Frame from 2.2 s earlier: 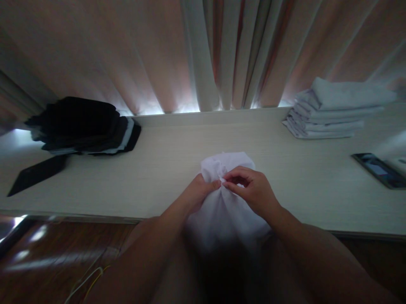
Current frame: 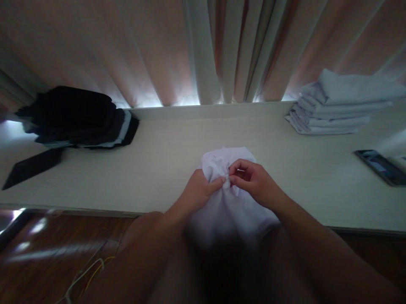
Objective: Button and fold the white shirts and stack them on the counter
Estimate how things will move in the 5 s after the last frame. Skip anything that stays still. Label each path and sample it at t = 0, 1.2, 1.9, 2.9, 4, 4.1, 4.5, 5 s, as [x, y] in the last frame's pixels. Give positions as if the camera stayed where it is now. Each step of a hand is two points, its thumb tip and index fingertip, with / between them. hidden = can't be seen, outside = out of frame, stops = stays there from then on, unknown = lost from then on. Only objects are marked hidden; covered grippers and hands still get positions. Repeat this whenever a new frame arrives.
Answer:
left hand: [226, 178]/[224, 178] [229, 184]/[225, 184] [229, 182]/[232, 179] [232, 183]/[218, 188] [229, 183]/[228, 185] [231, 184]/[231, 184] [232, 185]/[230, 185] [229, 183]/[211, 190]

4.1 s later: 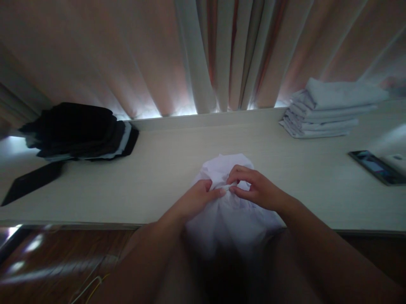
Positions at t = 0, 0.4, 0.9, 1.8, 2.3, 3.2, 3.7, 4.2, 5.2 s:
left hand: [228, 191]/[229, 190] [229, 192]/[228, 191] [227, 190]/[210, 198] [231, 191]/[232, 187] [227, 185]/[226, 177] [219, 180]/[222, 180] [220, 184]/[221, 180] [208, 170]/[212, 171] [211, 197]/[201, 200]
right hand: [231, 190]/[229, 189] [228, 189]/[226, 187] [229, 186]/[230, 188] [234, 191]/[236, 186] [231, 178]/[239, 172] [230, 186]/[236, 194] [227, 196]/[232, 200] [227, 185]/[234, 188] [225, 176]/[229, 180]

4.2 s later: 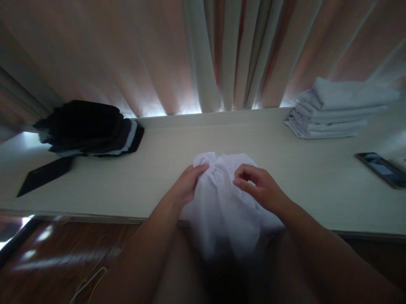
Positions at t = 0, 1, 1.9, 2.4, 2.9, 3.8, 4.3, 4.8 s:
left hand: [212, 167]/[216, 169] [215, 194]/[204, 197] [203, 163]/[207, 170] [221, 176]/[218, 184] [221, 176]/[210, 187] [219, 182]/[218, 187] [222, 183]/[213, 191] [224, 189]/[215, 194]
right hand: [231, 182]/[238, 185] [229, 173]/[232, 178] [236, 186]/[241, 189] [227, 183]/[225, 184] [225, 182]/[223, 182] [225, 183]/[221, 182] [225, 184]/[221, 183] [226, 188]/[224, 188]

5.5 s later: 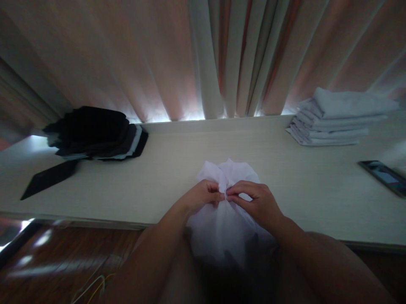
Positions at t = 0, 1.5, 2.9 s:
left hand: [227, 200]/[224, 201] [231, 195]/[220, 199] [229, 192]/[222, 200]

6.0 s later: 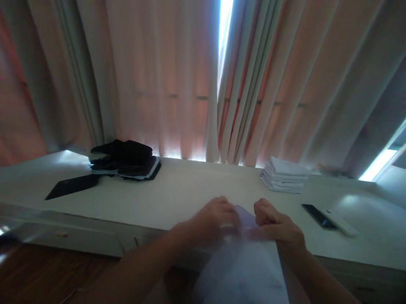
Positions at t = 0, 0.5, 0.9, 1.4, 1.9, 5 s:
white collared shirt: [244, 263] [233, 235] [221, 250] [218, 264] [225, 277] outside
left hand: [239, 234]/[241, 229] [221, 206]/[219, 210] [217, 218]/[211, 219] [210, 240]/[207, 252] [208, 243]/[206, 250] [203, 272]/[212, 284]
right hand: [253, 235]/[248, 238] [259, 213]/[251, 203] [222, 219]/[223, 226] [232, 234]/[231, 245] [244, 252]/[244, 259] [223, 290]/[223, 273]

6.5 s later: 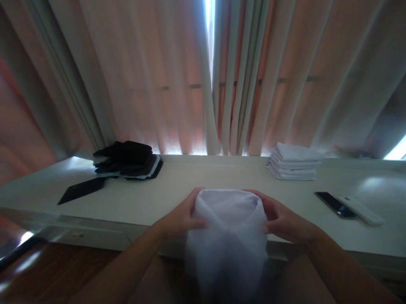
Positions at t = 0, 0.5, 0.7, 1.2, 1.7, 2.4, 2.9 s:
white collared shirt: [228, 243] [230, 234] [228, 235] [226, 205] [221, 206] [219, 207] [226, 211]
left hand: [210, 223]/[211, 194] [205, 187]/[205, 194] [200, 196]/[203, 207] [205, 175]/[201, 184] [210, 161]/[205, 162] [206, 167]/[206, 166] [221, 188]/[220, 180]
right hand: [261, 228]/[240, 196] [250, 188]/[248, 195] [249, 201]/[247, 204] [244, 180]/[246, 181] [225, 160]/[230, 160] [227, 168]/[232, 169] [243, 183]/[240, 187]

